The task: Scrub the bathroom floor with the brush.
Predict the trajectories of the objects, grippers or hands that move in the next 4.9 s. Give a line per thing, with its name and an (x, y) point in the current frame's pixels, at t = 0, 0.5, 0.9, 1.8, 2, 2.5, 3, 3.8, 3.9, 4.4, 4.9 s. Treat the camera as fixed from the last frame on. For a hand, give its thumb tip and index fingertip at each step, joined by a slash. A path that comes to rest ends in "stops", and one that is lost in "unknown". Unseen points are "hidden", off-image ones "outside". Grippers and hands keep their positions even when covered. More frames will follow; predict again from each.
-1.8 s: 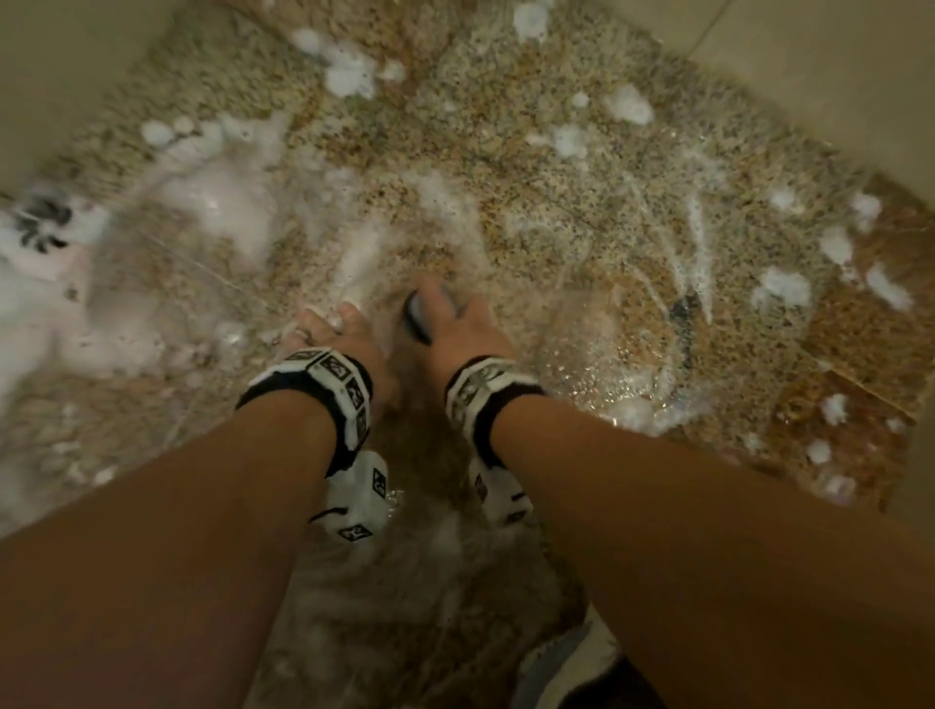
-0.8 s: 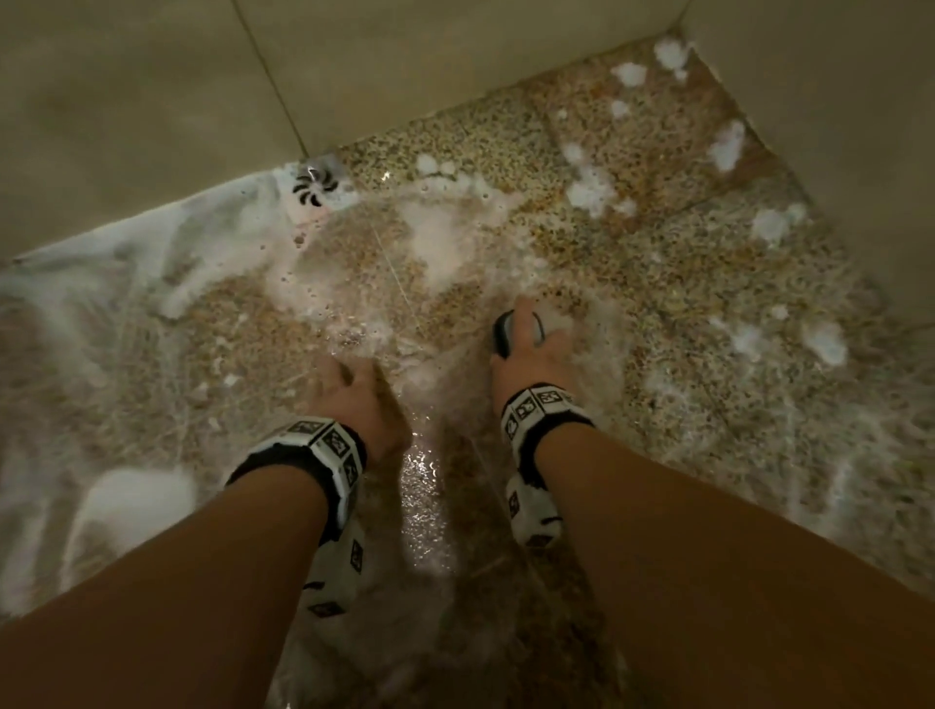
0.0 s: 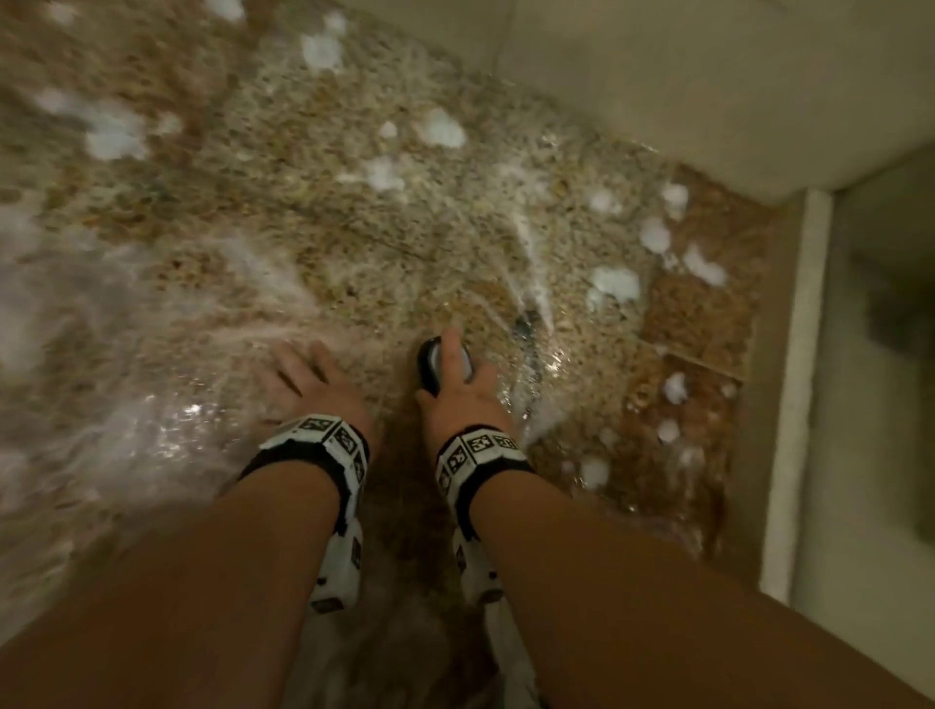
black and grey scrub brush: (444, 365) (574, 431) (464, 423) (505, 434) (445, 412) (468, 403) (516, 434) (659, 477) (640, 456) (676, 450) (660, 416)
left hand: (353, 429)/(305, 340) (392, 448)/(299, 339) (391, 442)/(299, 338) (327, 447)/(293, 347) (273, 414)/(262, 358) (304, 425)/(246, 362) (311, 430)/(251, 362) (469, 436)/(371, 357) (475, 444)/(372, 357) (486, 447)/(393, 364) (499, 451)/(413, 386)
right hand: (427, 391)/(447, 324) (556, 445)/(597, 398) (454, 452)/(471, 379) (487, 455)/(514, 390) (432, 442)/(443, 371) (453, 425)/(479, 364) (497, 451)/(535, 392) (635, 487)/(690, 465) (621, 474)/(675, 440) (654, 464)/(712, 428) (642, 432)/(707, 399)

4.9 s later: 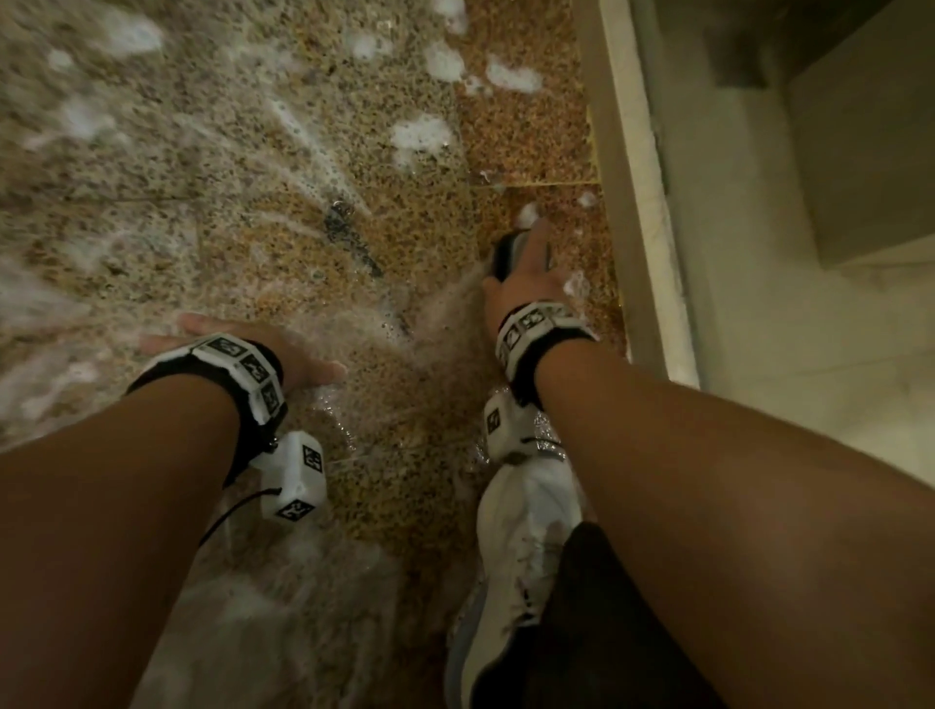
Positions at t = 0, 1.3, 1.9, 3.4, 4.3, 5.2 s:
black and grey scrub brush: (519, 256) (490, 265) (557, 227) (594, 278) (606, 341) (602, 327)
right hand: (508, 279)/(556, 215) (466, 288)/(522, 264) (548, 258)/(575, 187) (613, 325)/(602, 218) (618, 384)/(612, 290) (604, 369)/(612, 276)

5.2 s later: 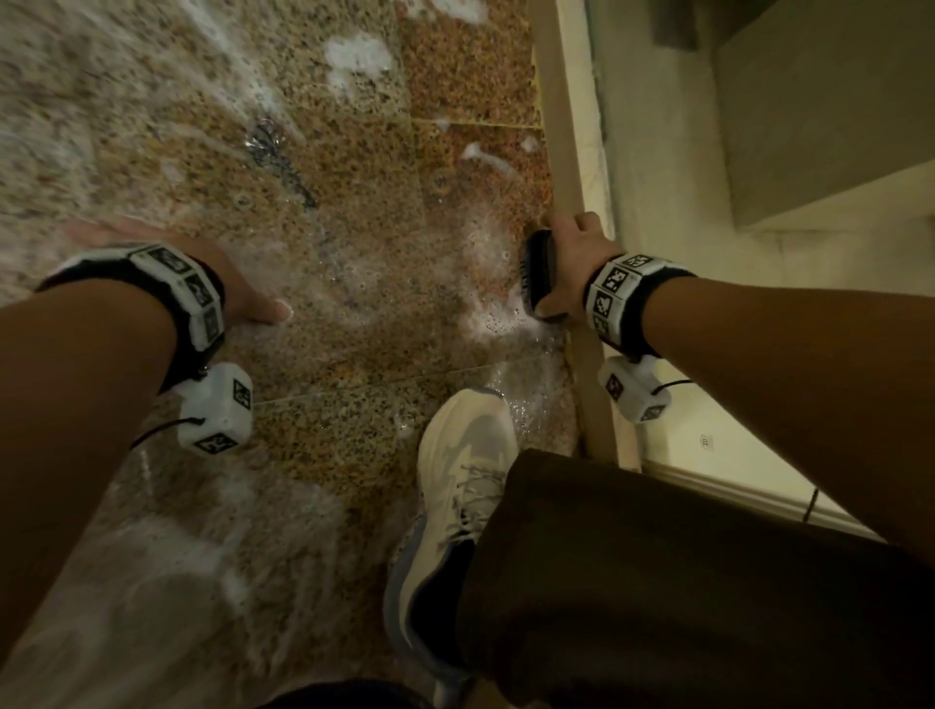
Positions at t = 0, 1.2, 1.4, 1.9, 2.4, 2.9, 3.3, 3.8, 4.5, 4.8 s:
black and grey scrub brush: (542, 273) (540, 298) (545, 278) (537, 225) (517, 275) (476, 274) (371, 206) (138, 188) (52, 157) outside
left hand: (297, 318)/(217, 320) (299, 319)/(216, 325) (299, 321)/(215, 324) (297, 312)/(220, 322) (297, 317)/(198, 305) (283, 304)/(187, 302) (256, 298)/(97, 218) outside outside outside
right hand: (543, 314)/(553, 223) (545, 327)/(552, 259) (550, 312)/(553, 238) (528, 225)/(556, 153) (522, 311)/(512, 229) (484, 322)/(476, 240) (372, 253)/(364, 170) (154, 232)/(99, 145) (50, 187)/outside outside

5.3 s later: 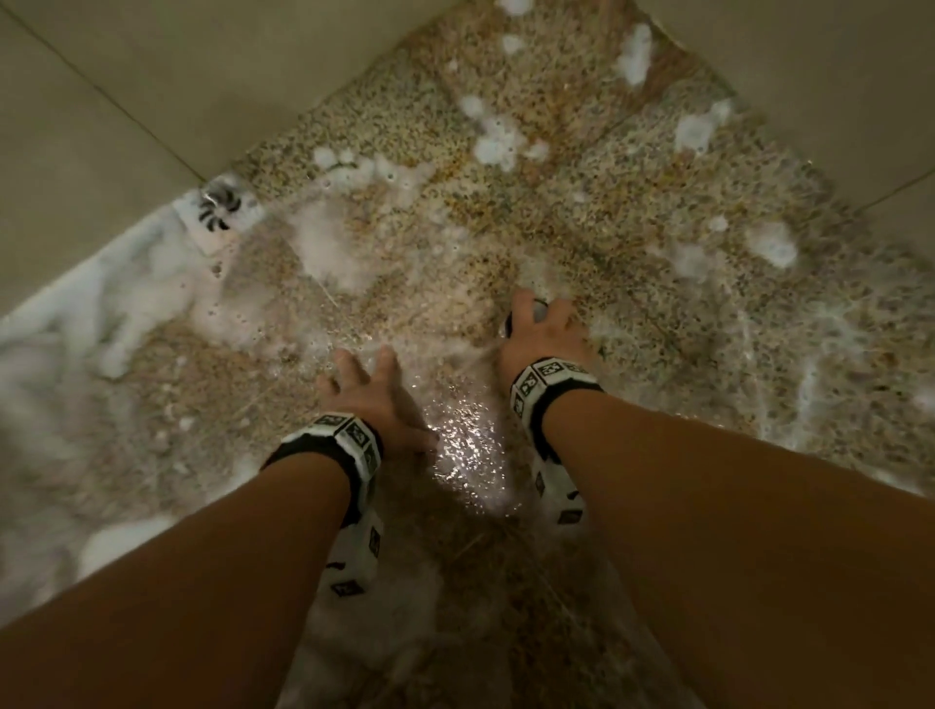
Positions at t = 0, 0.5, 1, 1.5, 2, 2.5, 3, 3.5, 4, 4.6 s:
black and grey scrub brush: (527, 320) (530, 319) (413, 333) (503, 261) (486, 256) (487, 259) (413, 298) (366, 224) (363, 199) (317, 229)
left hand: (441, 446)/(390, 344) (347, 408)/(291, 338) (385, 392)/(311, 319) (393, 394)/(308, 310) (394, 398)/(307, 309) (399, 393)/(310, 307) (372, 363)/(311, 307) (331, 337)/(224, 301) stops
right hand: (531, 339)/(531, 298) (518, 335)/(528, 292) (401, 348)/(398, 305) (487, 272)/(497, 241) (475, 272)/(480, 239) (470, 275)/(475, 239) (403, 317)/(387, 279) (366, 239)/(352, 209) (355, 214)/(350, 187) (314, 246)/(296, 214)

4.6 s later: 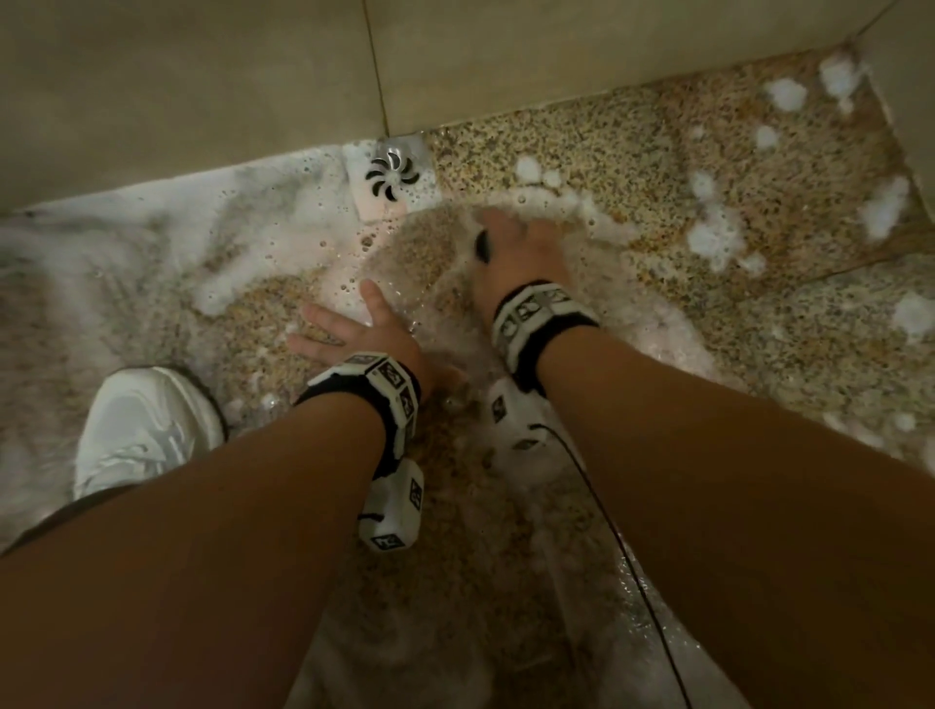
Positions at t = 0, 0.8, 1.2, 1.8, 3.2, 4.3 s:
black and grey scrub brush: (494, 246) (576, 377) (716, 405) (874, 631) (782, 550) outside
left hand: (459, 363)/(361, 280) (462, 385)/(370, 287) (546, 372)/(476, 277) (716, 452)/(714, 343) (735, 459)/(727, 387) (730, 522)/(764, 429)
right hand: (484, 263)/(477, 218) (565, 393)/(560, 349) (693, 408)/(710, 371) (851, 611)/(896, 607) (769, 545)/(794, 522) outside

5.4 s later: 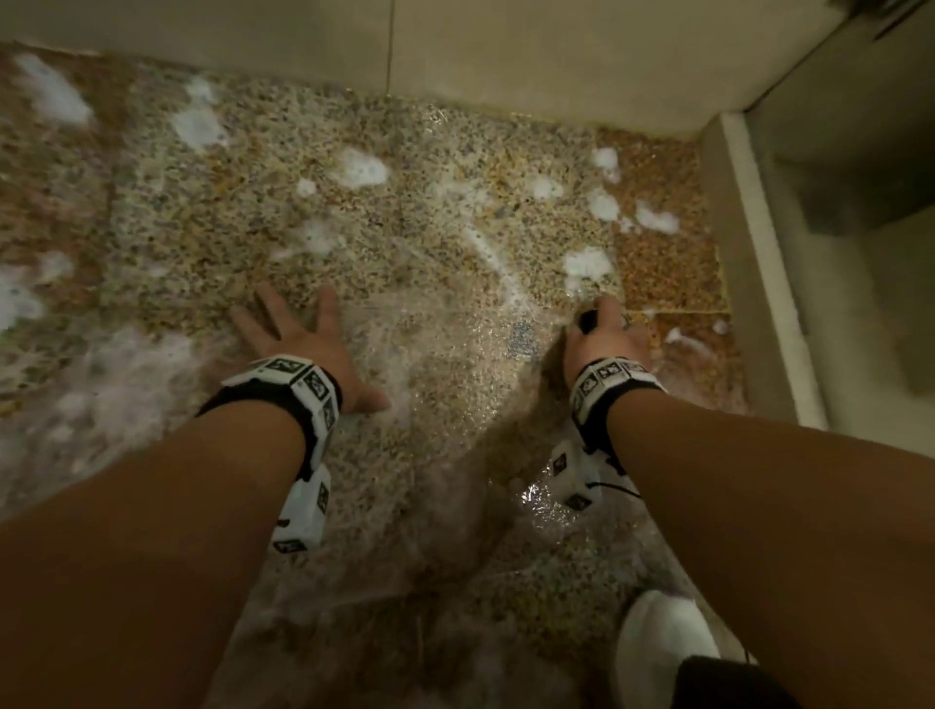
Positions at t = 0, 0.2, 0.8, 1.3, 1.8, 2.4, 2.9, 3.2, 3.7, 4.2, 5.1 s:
black and grey scrub brush: (599, 323) (497, 326) (567, 340) (707, 402) (579, 331) (547, 317) (717, 320) (739, 348) (698, 343) (724, 297) (750, 402)
left hand: (392, 400)/(322, 284) (396, 398)/(322, 280) (396, 403)/(329, 285) (494, 383)/(447, 263) (490, 390)/(447, 266) (489, 390)/(448, 264) (496, 389)/(447, 264) (494, 393)/(448, 267) (491, 391)/(451, 271) (496, 389)/(450, 265) (492, 389)/(446, 265)
right hand: (583, 325)/(594, 307) (478, 335)/(490, 295) (550, 348)/(561, 308) (681, 394)/(744, 383) (571, 356)/(599, 296) (536, 344)/(563, 272) (707, 344)/(750, 292) (729, 380)/(764, 325) (684, 361)/(726, 313) (737, 320)/(746, 278) (752, 426)/(757, 383)

